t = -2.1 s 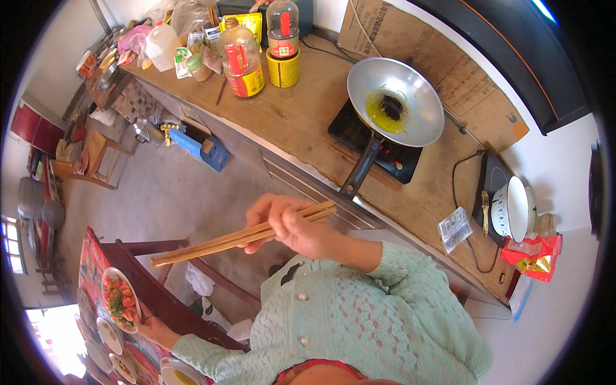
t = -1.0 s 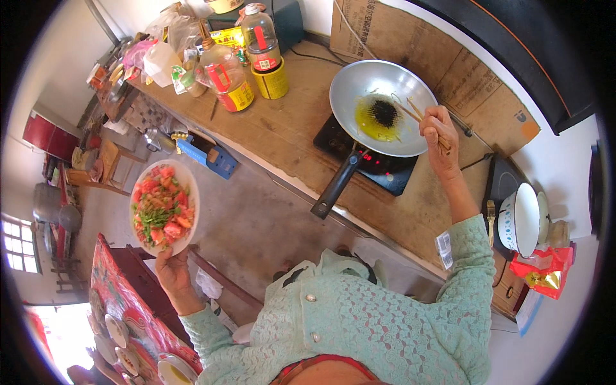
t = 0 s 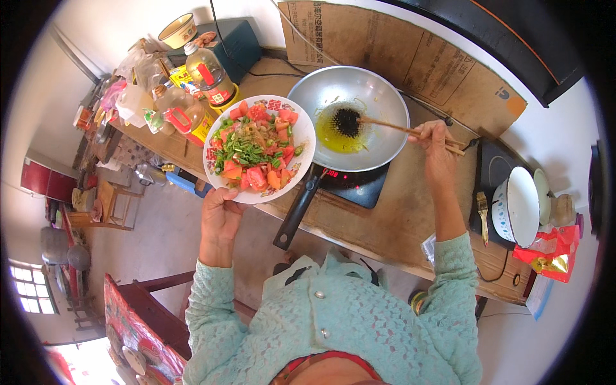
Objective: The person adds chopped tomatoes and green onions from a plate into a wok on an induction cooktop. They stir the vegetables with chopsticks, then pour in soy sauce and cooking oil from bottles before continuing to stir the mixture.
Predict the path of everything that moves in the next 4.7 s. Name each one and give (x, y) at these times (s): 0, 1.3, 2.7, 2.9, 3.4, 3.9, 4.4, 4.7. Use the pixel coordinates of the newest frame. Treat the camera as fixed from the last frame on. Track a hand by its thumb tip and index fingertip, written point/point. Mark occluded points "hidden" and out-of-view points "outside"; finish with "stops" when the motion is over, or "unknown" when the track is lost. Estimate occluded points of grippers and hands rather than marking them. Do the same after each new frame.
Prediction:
white floral plate: (259, 149) (234, 174) (245, 159) (252, 148) (288, 124) (307, 116) (310, 117) (314, 111)
pair of wooden chopsticks: (412, 133) (322, 161) (327, 158) (331, 160) (380, 154) (385, 129) (375, 133) (383, 128)
chopped tomatoes and green onions: (254, 148) (229, 172) (240, 157) (248, 145) (286, 122) (306, 116) (328, 122) (343, 128)
left hand: (234, 189)/(236, 168) (212, 216)/(216, 193) (217, 198)/(222, 176) (223, 183)/(231, 163) (258, 144)/(266, 131) (284, 128)/(291, 122) (298, 116)/(299, 121) (300, 108)/(298, 111)
right hand: (441, 125)/(425, 135) (309, 192)/(299, 183) (316, 196)/(312, 190) (320, 198)/(312, 191) (395, 181)/(386, 168) (411, 129)/(392, 135) (377, 129)/(371, 136) (386, 122)/(381, 128)

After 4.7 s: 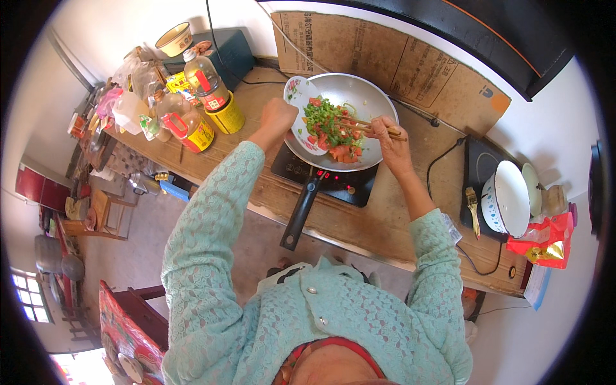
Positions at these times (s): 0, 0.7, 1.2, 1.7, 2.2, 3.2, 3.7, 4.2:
white floral plate: (305, 116) (305, 102) (291, 117) (292, 131) (296, 142) (281, 136) stops
pair of wooden chopsticks: (371, 128) (381, 136) (351, 160) (325, 154) (321, 146) (351, 159) (353, 152) (359, 164)
chopped tomatoes and green onions: (333, 129) (340, 140) (341, 129) stops
left hand: (292, 112)/(291, 116) (283, 106)/(281, 106) (272, 124)/(275, 120) (273, 138)/(278, 132) (277, 150)/(283, 140) (262, 147)/(266, 135) (262, 146)/(265, 134) (257, 149)/(262, 136)
right hand: (374, 122)/(369, 128) (416, 136)/(396, 135) (380, 163)/(374, 163) (359, 160)/(349, 162) (352, 153)/(342, 152) (369, 162)/(361, 164) (367, 155)/(362, 157) (385, 169)/(375, 171)

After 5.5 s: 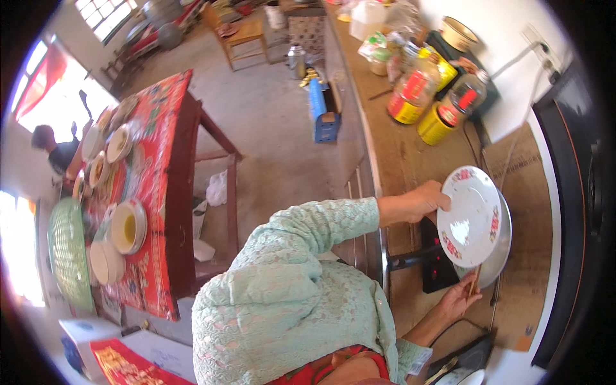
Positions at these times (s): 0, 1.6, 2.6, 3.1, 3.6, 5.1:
white floral plate: (469, 217) (142, 175) (144, 169) stops
pair of wooden chopsticks: (475, 277) (505, 282) (480, 259) (477, 258) (494, 260) (493, 226)
left hand: (450, 206)/(457, 202) (150, 194)/(150, 180) (177, 164)/(163, 168) (317, 141)/(320, 135) (401, 199)/(405, 192) (400, 201)/(406, 192)
right hand: (481, 296)/(477, 290) (507, 302)/(506, 289) (480, 261)/(478, 260) (486, 259)/(479, 258) (499, 261)/(493, 259) (499, 226)/(492, 225)

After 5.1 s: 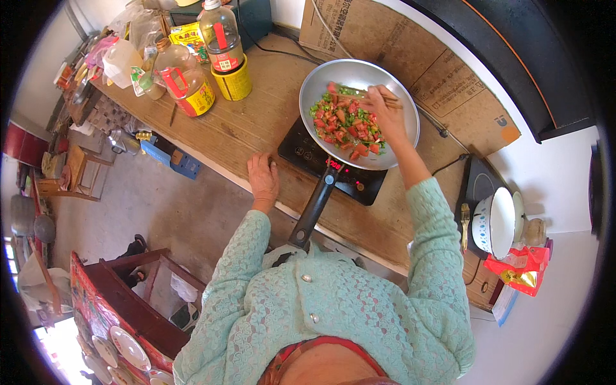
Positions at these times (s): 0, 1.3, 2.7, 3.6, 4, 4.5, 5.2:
pair of wooden chopsticks: (367, 96) (393, 116) (383, 116) (373, 105) (398, 109) (386, 135) (418, 132)
chopped tomatoes and green onions: (346, 121) (350, 121) (366, 111) (361, 112) (359, 121) (352, 121) (351, 121)
left hand: (273, 165)/(269, 154) (274, 165)/(268, 155) (290, 158)/(283, 151) (286, 160)/(278, 150) (280, 164)/(274, 156) (276, 166)/(270, 154) (274, 167)/(268, 155)
right hand: (372, 91)/(365, 97) (394, 113)/(391, 116) (392, 109)/(386, 109) (379, 102)/(374, 106) (397, 106)/(393, 105) (386, 131)/(380, 136) (428, 126)/(421, 135)

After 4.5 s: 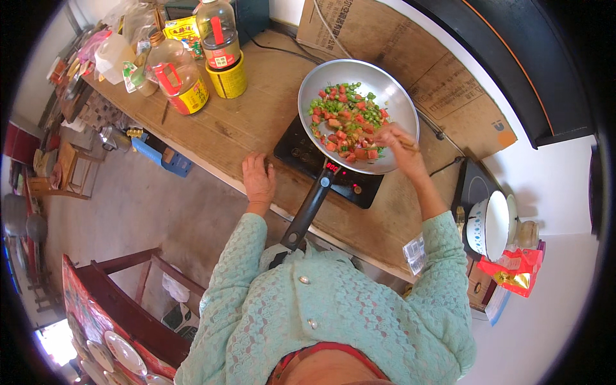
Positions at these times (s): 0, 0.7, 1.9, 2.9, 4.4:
pair of wooden chopsticks: (385, 138) (417, 135) (379, 118) (356, 118) (390, 132)
right hand: (386, 134)/(379, 139) (427, 130)/(420, 138) (381, 114)/(376, 122) (371, 111)/(364, 118) (389, 128)/(382, 133)

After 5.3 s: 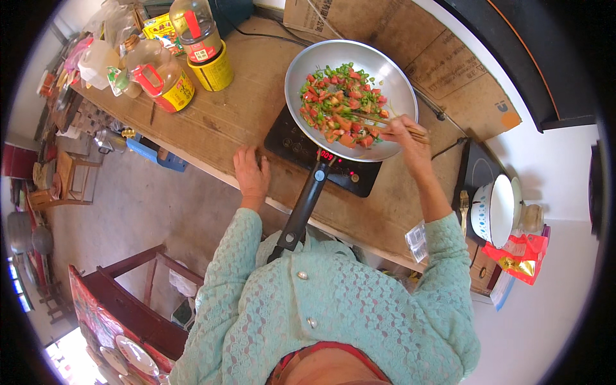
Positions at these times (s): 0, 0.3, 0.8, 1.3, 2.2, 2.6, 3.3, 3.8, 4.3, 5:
pair of wooden chopsticks: (387, 124) (368, 117) (382, 95) (394, 112) (396, 93) (359, 87) (386, 118) (398, 127) (401, 151) (404, 123)
right hand: (398, 119)/(390, 126) (369, 110)/(361, 116) (383, 93)/(379, 97) (406, 110)/(397, 115) (407, 87)/(399, 94) (373, 81)/(364, 86) (394, 110)/(386, 119) (399, 120)/(391, 128) (416, 143)/(407, 154) (413, 117)/(404, 123)

